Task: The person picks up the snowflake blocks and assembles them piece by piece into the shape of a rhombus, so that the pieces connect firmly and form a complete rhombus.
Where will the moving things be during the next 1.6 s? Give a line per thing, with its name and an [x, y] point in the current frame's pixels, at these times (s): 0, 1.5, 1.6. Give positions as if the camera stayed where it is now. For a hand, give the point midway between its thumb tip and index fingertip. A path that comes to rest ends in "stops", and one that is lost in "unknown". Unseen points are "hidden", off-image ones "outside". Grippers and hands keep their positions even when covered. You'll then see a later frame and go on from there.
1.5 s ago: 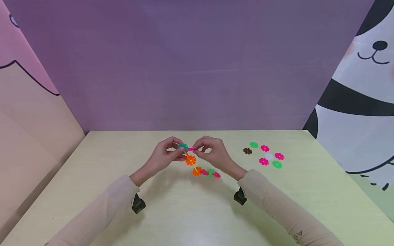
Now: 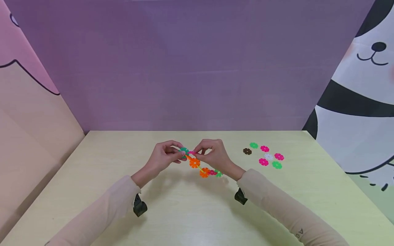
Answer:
right hand: [201, 153] [212, 150] [216, 149]

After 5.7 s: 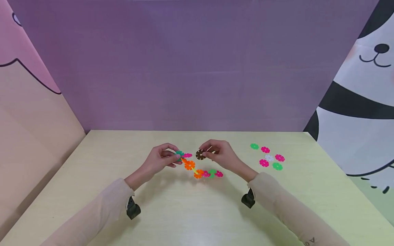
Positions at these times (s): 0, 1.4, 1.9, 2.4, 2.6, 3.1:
brown snowflake block: [201, 154] [193, 158] stops
right hand: [209, 151] [201, 154] stops

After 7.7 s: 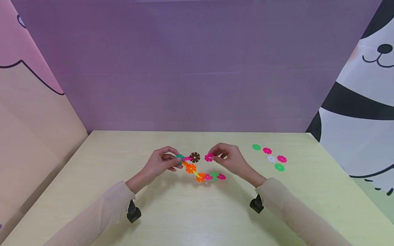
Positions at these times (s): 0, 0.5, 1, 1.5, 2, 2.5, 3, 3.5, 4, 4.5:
right hand: [217, 155] [214, 154] [212, 155] [211, 155] [212, 156] [212, 157] [211, 157] [210, 158] stops

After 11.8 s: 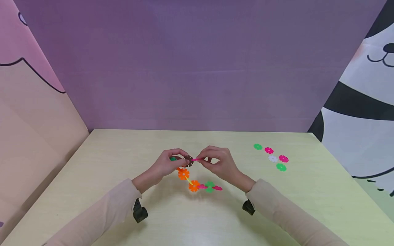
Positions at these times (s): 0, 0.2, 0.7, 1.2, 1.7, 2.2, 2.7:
right hand: [206, 159] [205, 159] [205, 161] [205, 161] [203, 161] [215, 154] [237, 149]

